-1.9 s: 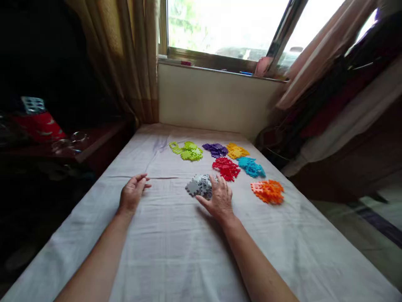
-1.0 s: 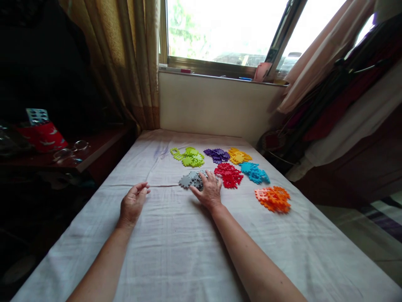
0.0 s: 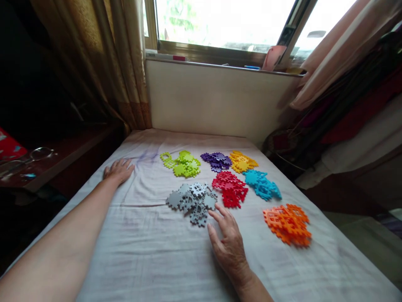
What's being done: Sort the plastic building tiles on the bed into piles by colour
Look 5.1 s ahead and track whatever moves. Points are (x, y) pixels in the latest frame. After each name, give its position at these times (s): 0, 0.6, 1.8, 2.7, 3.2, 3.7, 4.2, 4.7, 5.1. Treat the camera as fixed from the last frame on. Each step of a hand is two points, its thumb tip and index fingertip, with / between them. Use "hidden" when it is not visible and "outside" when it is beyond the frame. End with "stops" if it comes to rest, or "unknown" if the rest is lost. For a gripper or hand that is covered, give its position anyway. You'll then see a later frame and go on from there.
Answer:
bunch of orange tiles: (288, 224) (277, 221) (195, 232) (195, 232) (195, 232) (195, 232) (195, 232) (180, 249) (172, 270)
bunch of blue tiles: (263, 185) (263, 185) (250, 185) (229, 217) (229, 217) (229, 217) (229, 217) (199, 222) (128, 251)
bunch of yellow tiles: (242, 162) (242, 162) (242, 162) (220, 172) (194, 183) (180, 199) (180, 199) (180, 199) (164, 189)
bunch of purple tiles: (216, 161) (216, 161) (216, 161) (216, 161) (173, 168) (165, 169) (144, 192) stops
bunch of lime green tiles: (183, 164) (183, 164) (183, 164) (183, 164) (183, 164) (156, 171) (138, 177) stops
bunch of red tiles: (231, 189) (231, 189) (231, 189) (231, 189) (231, 189) (231, 189) (231, 189) (177, 207) hidden
left hand: (133, 165)/(131, 161) (140, 202)/(140, 189) (134, 206)/(135, 198) (135, 209)/(134, 202) (131, 209)/(131, 198) (128, 209)/(128, 198) (138, 208)/(136, 195) (143, 209)/(142, 195) (103, 206)/(109, 193)
right hand: (211, 226)/(206, 214) (292, 210)/(282, 203) (251, 179)/(247, 178) unknown

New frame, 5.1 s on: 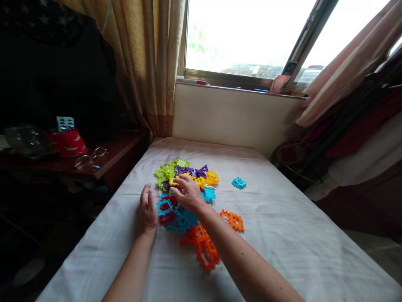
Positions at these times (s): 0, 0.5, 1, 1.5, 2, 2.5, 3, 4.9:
bunch of blue tiles: (180, 217) (180, 217) (180, 217) (184, 227) hidden hidden hidden hidden
bunch of yellow tiles: (200, 180) (212, 179) (212, 179) (212, 179) hidden hidden hidden hidden
bunch of lime green tiles: (169, 171) (178, 163) (180, 165) (180, 165) (180, 165) (180, 165) (192, 170) (183, 194)
left hand: (149, 192)/(149, 184) (144, 191)/(143, 183) (151, 190)/(150, 183) (177, 211)/(171, 192) (187, 238)/(186, 207) (169, 172)/(165, 166) (191, 168)/(189, 170) (195, 218)/(189, 192)
right hand: (171, 187)/(171, 181) (174, 183)/(175, 176) (235, 179)/(236, 177) (218, 237)/(214, 201) (196, 197)/(191, 182) (226, 198)/(230, 188) (220, 197)/(219, 188) unknown

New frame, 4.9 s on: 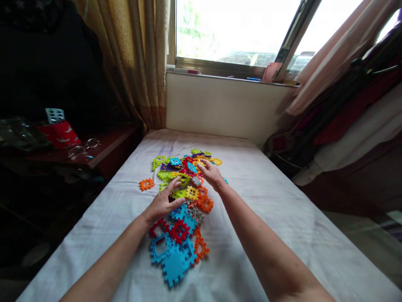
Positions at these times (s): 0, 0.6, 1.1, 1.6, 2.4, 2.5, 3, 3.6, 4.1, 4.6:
blue open frame tile: hidden hidden hidden hidden hidden hidden hidden (233, 190) (245, 199) (244, 200)
left hand: (183, 199)/(179, 178) (177, 234)/(177, 199) (162, 183)/(154, 176) (143, 181)/(145, 179) (128, 187)/(136, 178) (128, 186)/(136, 178) (131, 181)/(141, 177) (130, 181)/(139, 177) (120, 189)/(130, 183) (117, 189)/(127, 183)

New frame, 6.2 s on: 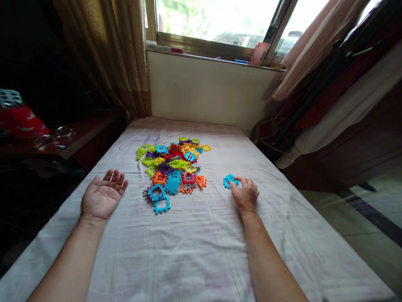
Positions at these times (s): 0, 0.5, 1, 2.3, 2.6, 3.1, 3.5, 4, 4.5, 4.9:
solid blue tile: (173, 185) (173, 185) (171, 187) (232, 181) (232, 181) (232, 181) hidden hidden hidden hidden
blue arch frame tile: (156, 192) (156, 192) (156, 192) (156, 192) (156, 195) (183, 182) (237, 181) (236, 181) stops
right hand: (233, 183)/(234, 180) (189, 192)/(189, 184) (170, 195)/(171, 185) (180, 198)/(177, 193) (151, 206)/(160, 192) (182, 189)/(186, 182) (240, 183)/(244, 182) (230, 182)/(229, 180) (169, 216)/(165, 207) (172, 214)/(169, 210)

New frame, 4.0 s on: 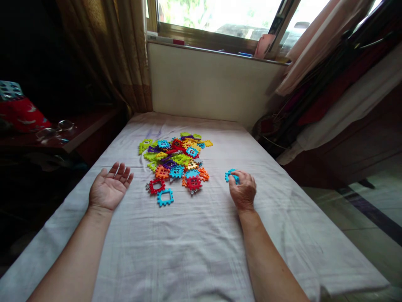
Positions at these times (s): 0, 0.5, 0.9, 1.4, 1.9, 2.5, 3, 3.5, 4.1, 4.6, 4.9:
blue square frame tile: (165, 197) (165, 198) (170, 199) (237, 176) (237, 177) (237, 177) (237, 177) (237, 177) hidden hidden hidden
solid blue tile: (192, 174) (192, 174) (192, 174) (192, 174) (192, 174) (192, 174) (187, 177) (187, 179) (221, 169) (230, 176) (231, 176)
right hand: (232, 176)/(230, 174) (172, 208)/(168, 200) (175, 206)/(172, 203) (238, 180)/(238, 181) (215, 180)/(213, 177) (190, 187)/(187, 185) (185, 182)/(190, 181) (187, 188)/(189, 183) (227, 169)/(224, 168) (237, 171)/(236, 170) (186, 178)/(184, 172)

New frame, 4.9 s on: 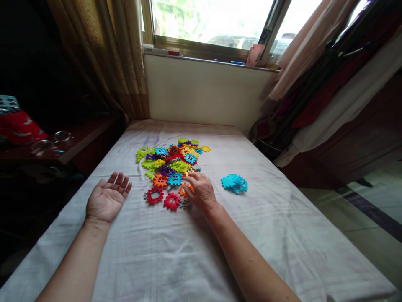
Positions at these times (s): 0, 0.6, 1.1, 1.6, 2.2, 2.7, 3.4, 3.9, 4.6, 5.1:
blue window tile: (175, 179) (200, 181) (239, 184) (238, 184) hidden hidden hidden hidden hidden hidden
blue window tile: (190, 159) (190, 159) (190, 159) (190, 159) (190, 159) (190, 159) (190, 159) (190, 159) (220, 157) (233, 176)
left hand: (106, 179)/(113, 175) (107, 178)/(113, 174) (109, 179)/(116, 176) (171, 184)/(170, 173) (182, 215)/(186, 197) (172, 208)/(179, 200) (175, 210)/(182, 198) (170, 198)/(172, 188) (159, 191)/(159, 182) (156, 189)/(156, 181)
right hand: (185, 185)/(183, 179) (206, 182)/(204, 178) (249, 182)/(250, 180) (241, 182)/(240, 177) (223, 185)/(218, 181) (218, 185)/(212, 183) (215, 186)/(208, 184) (198, 173)/(196, 165) (224, 157)/(221, 161) (240, 171)/(237, 172)

